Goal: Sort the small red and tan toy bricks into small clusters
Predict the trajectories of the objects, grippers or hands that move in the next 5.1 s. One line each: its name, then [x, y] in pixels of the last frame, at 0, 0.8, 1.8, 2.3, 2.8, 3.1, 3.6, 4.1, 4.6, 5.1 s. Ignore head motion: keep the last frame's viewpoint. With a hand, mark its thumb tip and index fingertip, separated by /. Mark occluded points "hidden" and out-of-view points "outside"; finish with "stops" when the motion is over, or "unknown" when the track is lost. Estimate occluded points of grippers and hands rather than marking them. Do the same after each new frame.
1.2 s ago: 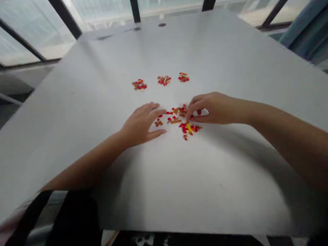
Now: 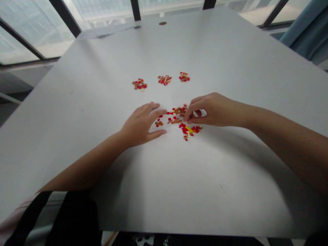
small red brick: [187, 122] [190, 124] [192, 80] [190, 80] [191, 82] hidden hidden hidden hidden hidden
small red brick: hidden hidden [181, 126] [181, 126] [181, 126] [181, 126] [181, 126] [181, 124] [184, 107] [185, 106]
right hand: [188, 121]/[186, 124] [190, 123]/[190, 127] [193, 82]/[193, 82] [193, 80]/[190, 79] [196, 81]/[193, 79] [194, 85]/[186, 80] [184, 118]/[181, 121] [184, 123]/[182, 124] [185, 111]/[185, 110] [184, 110]/[185, 109]

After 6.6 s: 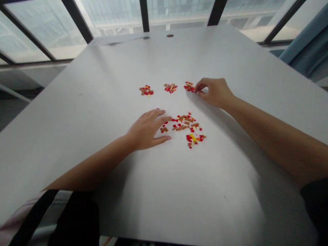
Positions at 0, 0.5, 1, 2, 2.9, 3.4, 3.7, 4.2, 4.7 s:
small red brick: hidden hidden hidden [201, 137] [199, 137] [197, 133] [198, 122] [193, 92] [193, 89]
right hand: [199, 92]/[193, 93] [202, 93]/[193, 91] [200, 95]/[190, 90] [200, 118]/[197, 122] [201, 134]/[199, 138] [200, 131]/[197, 136] [200, 122]/[198, 124] [195, 93]/[195, 92] [196, 91]/[194, 92]

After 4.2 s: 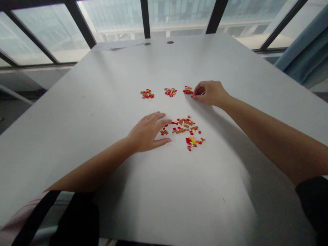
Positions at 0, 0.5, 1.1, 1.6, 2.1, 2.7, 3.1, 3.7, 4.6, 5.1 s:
small red brick: hidden hidden [189, 139] [188, 139] [187, 139] [190, 139] [192, 140] [191, 136] [193, 93] [193, 94]
right hand: [194, 97]/[194, 97] [195, 96]/[193, 96] [192, 138]/[192, 140] [190, 136]/[190, 140] [187, 136]/[186, 140] [192, 137]/[191, 142] [195, 137]/[191, 142] [193, 135]/[190, 138] [196, 94]/[195, 91] [194, 129]/[191, 130]

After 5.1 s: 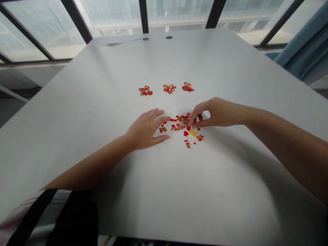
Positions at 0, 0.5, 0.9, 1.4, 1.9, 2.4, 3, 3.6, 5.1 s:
tiny pale yellow brick: [188, 139] [186, 140] [189, 130] [194, 96] hidden hidden hidden hidden hidden
small tan brick: hidden hidden [188, 146] [188, 146] [188, 146] [188, 144] [189, 141] [199, 98] [195, 90]
right hand: [193, 125]/[190, 127] [190, 141]/[185, 144] [190, 131]/[188, 133] [195, 97]/[195, 97] [190, 106]/[189, 105] [189, 143]/[187, 146] [191, 140]/[189, 141] [200, 98]/[197, 98] [201, 91]/[195, 90]

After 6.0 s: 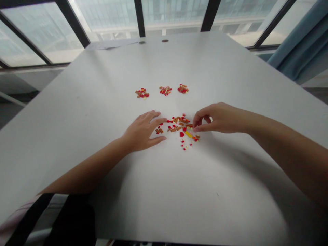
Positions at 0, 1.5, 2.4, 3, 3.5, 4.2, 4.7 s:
right hand: [193, 129]/[195, 130] [193, 121]/[190, 123] [193, 116]/[180, 120] [190, 117]/[176, 116] [188, 123]/[173, 123] [188, 123]/[175, 126] [184, 127]/[169, 126]

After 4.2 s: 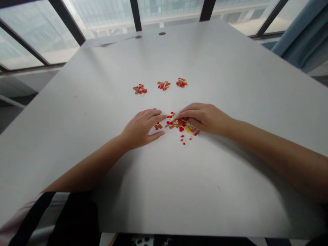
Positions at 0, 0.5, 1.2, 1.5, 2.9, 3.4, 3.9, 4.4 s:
right hand: [188, 118]/[174, 122] [184, 122]/[169, 122] [188, 119]/[176, 119] [184, 124]/[176, 122] [185, 119]/[179, 118] [193, 109]/[188, 110] [193, 114]/[193, 116] [194, 115]/[194, 116]

